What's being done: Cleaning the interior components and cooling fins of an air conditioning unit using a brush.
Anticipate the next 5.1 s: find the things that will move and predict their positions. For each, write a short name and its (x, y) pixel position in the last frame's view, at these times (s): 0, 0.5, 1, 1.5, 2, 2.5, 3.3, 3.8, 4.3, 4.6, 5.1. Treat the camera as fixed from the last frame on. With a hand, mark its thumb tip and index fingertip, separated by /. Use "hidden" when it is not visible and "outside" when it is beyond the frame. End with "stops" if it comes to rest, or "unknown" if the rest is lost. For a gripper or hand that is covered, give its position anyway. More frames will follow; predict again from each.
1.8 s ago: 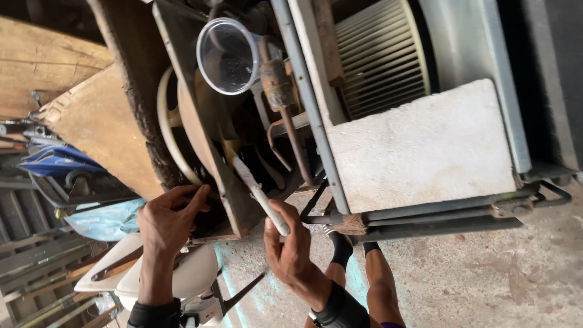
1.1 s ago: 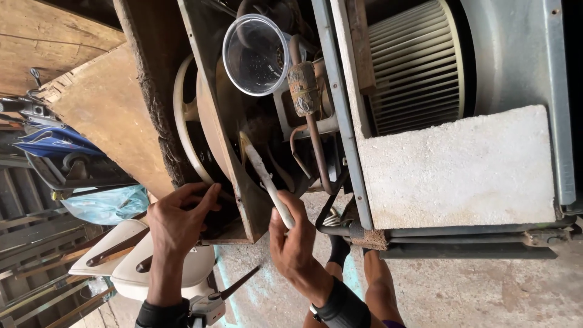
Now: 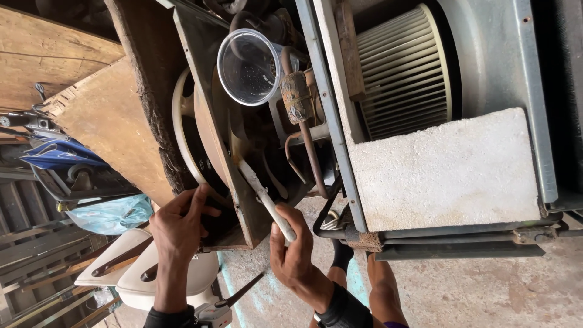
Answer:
white-handled paintbrush: (261, 191) (263, 184) (264, 175) (252, 169) (256, 182) (261, 174) (261, 184) (256, 170) (276, 198) (268, 190) (270, 179)
left hand: (202, 190)/(204, 192) (207, 190)/(207, 192) (208, 188)/(206, 189) (210, 193)/(206, 188) (208, 194)/(203, 188) (209, 191)/(201, 186) (207, 192)/(198, 183) (219, 199)/(197, 179) (215, 196)/(202, 187) (210, 189)/(206, 186) (209, 188)/(207, 185)
right hand: (275, 226)/(282, 208) (280, 220)/(284, 202) (277, 217)/(284, 198) (268, 209)/(272, 189) (273, 211)/(277, 193) (278, 209)/(282, 190) (278, 202)/(279, 188) (267, 206)/(271, 188) (290, 238)/(293, 226) (283, 229)/(286, 217) (287, 212)/(285, 189)

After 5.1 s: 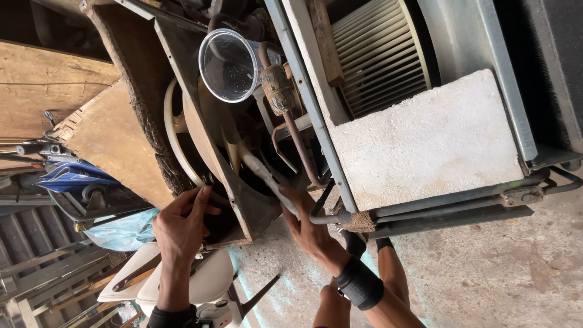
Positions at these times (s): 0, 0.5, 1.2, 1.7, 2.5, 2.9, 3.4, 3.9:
white-handled paintbrush: (268, 179) (272, 180) (261, 188) (258, 179) (250, 175) (249, 168) (271, 173) (246, 152)
cream ring-rimmed fan wheel: (204, 146) (204, 144) (205, 145) (206, 146) (208, 148) (209, 153) (219, 165) (218, 150)
left hand: (206, 191)/(205, 189) (207, 192)/(204, 189) (210, 194)/(204, 190) (209, 193)/(202, 189) (206, 188)/(195, 180) (207, 194)/(198, 184) (213, 204)/(208, 186) (212, 193)/(211, 179)
right hand: (288, 210)/(283, 188) (287, 205)/(287, 190) (283, 219)/(283, 206) (280, 211)/(283, 195) (263, 195)/(263, 178) (264, 191)/(266, 174) (282, 187)/(285, 172) (255, 167)/(259, 151)

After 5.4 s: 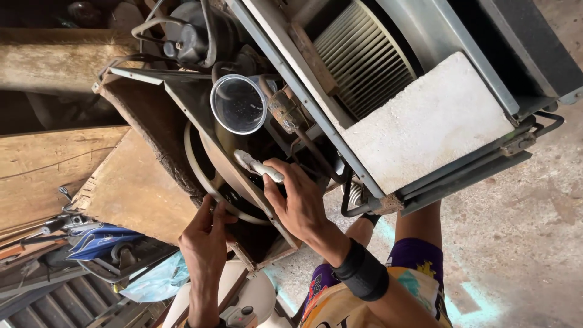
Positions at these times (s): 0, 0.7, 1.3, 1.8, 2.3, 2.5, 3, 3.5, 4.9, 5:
white-handled paintbrush: (256, 167) (259, 160) (271, 183) (265, 184) (268, 182) (267, 184) (278, 171) (260, 172) stops
left hand: (222, 206)/(212, 194) (224, 206)/(221, 204) (212, 197)/(207, 194) (221, 208)/(218, 206) (220, 205)/(217, 202) (220, 204)/(218, 202) (216, 201)/(214, 197) (217, 199)/(217, 197) (217, 200)/(221, 201) (222, 210)/(219, 205)
right hand: (266, 179)/(269, 161) (269, 178)/(272, 160) (289, 204)/(294, 186) (273, 192)/(275, 178) (278, 182)/(280, 174) (278, 192)/(282, 176) (292, 192)/(298, 174) (273, 192)/(277, 170) (279, 192)/(279, 175) (284, 191)/(284, 177)

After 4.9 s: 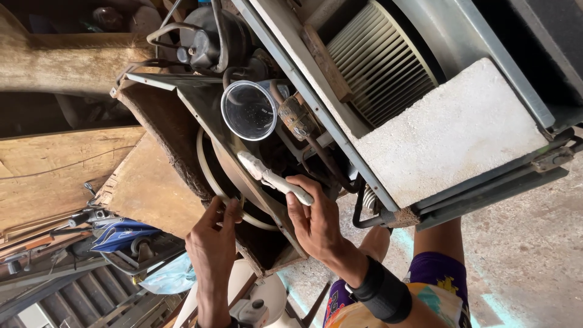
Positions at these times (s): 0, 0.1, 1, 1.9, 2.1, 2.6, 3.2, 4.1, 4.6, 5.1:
white-handled paintbrush: (269, 177) (272, 179) (274, 174) (282, 179) (285, 191) (288, 182) (274, 182) (277, 185) (267, 170) (283, 173)
left hand: (230, 204)/(233, 205) (234, 214)/(231, 209) (237, 218)/(232, 219) (236, 212)/(235, 211) (238, 214)/(238, 213) (235, 208)/(234, 208) (225, 198)/(230, 200) (237, 206)/(218, 192) (237, 209)/(218, 196) (224, 198)/(203, 185)
right hand: (291, 198)/(291, 181) (296, 196)/(296, 182) (286, 199)/(289, 181) (300, 204)/(306, 185) (296, 205)/(301, 191) (301, 202)/(306, 185) (294, 201)/(295, 186) (288, 192)/(289, 181) (278, 189)/(282, 171) (302, 205)/(311, 186)

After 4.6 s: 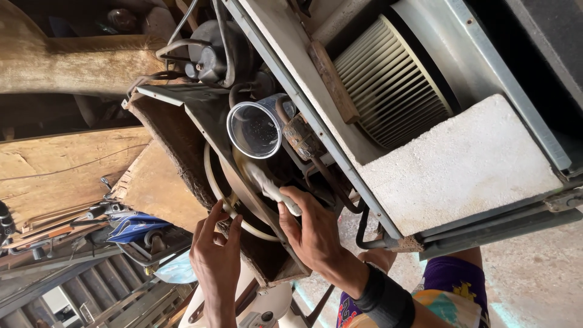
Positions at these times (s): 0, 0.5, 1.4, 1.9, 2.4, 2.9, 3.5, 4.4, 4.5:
white-handled paintbrush: (270, 187) (285, 193) (288, 197) (274, 190) (291, 183) (287, 179) (287, 181) (285, 177) (281, 179)
left hand: (238, 221)/(220, 206) (225, 210)/(205, 194) (234, 215)/(231, 215) (239, 220)/(234, 224) (246, 226)/(241, 223) (235, 219)/(231, 210) (233, 220)/(235, 212) (243, 227)/(246, 225) (240, 225)/(245, 223)
right hand: (280, 208)/(285, 189) (304, 227)/(314, 209) (293, 206)/(300, 195) (284, 213)/(286, 194) (302, 206)/(304, 185) (298, 203)/(298, 181) (298, 202)/(299, 182) (290, 197)/(295, 178) (287, 197)/(290, 179)

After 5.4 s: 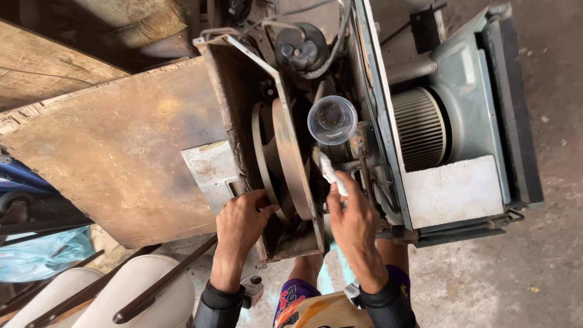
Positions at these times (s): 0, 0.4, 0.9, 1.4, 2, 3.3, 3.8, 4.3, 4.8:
white-handled paintbrush: (328, 169) (342, 187) (328, 184) (281, 178) (279, 175) (272, 172) (285, 190) (278, 202) (266, 204)
left hand: (276, 205)/(265, 195) (279, 202)/(271, 194) (280, 212)/(271, 196) (281, 192)/(276, 189) (278, 191)/(277, 190) (276, 197)/(273, 189) (276, 178)/(276, 180) (284, 190)/(275, 191) (282, 192)/(280, 188)
right hand: (335, 189)/(341, 176) (351, 195)/(358, 181) (345, 200)/(351, 175) (290, 182)/(292, 169) (290, 177)/(293, 166) (272, 181)/(287, 177) (306, 205)/(316, 194) (275, 203)/(284, 188) (258, 205)/(270, 190)

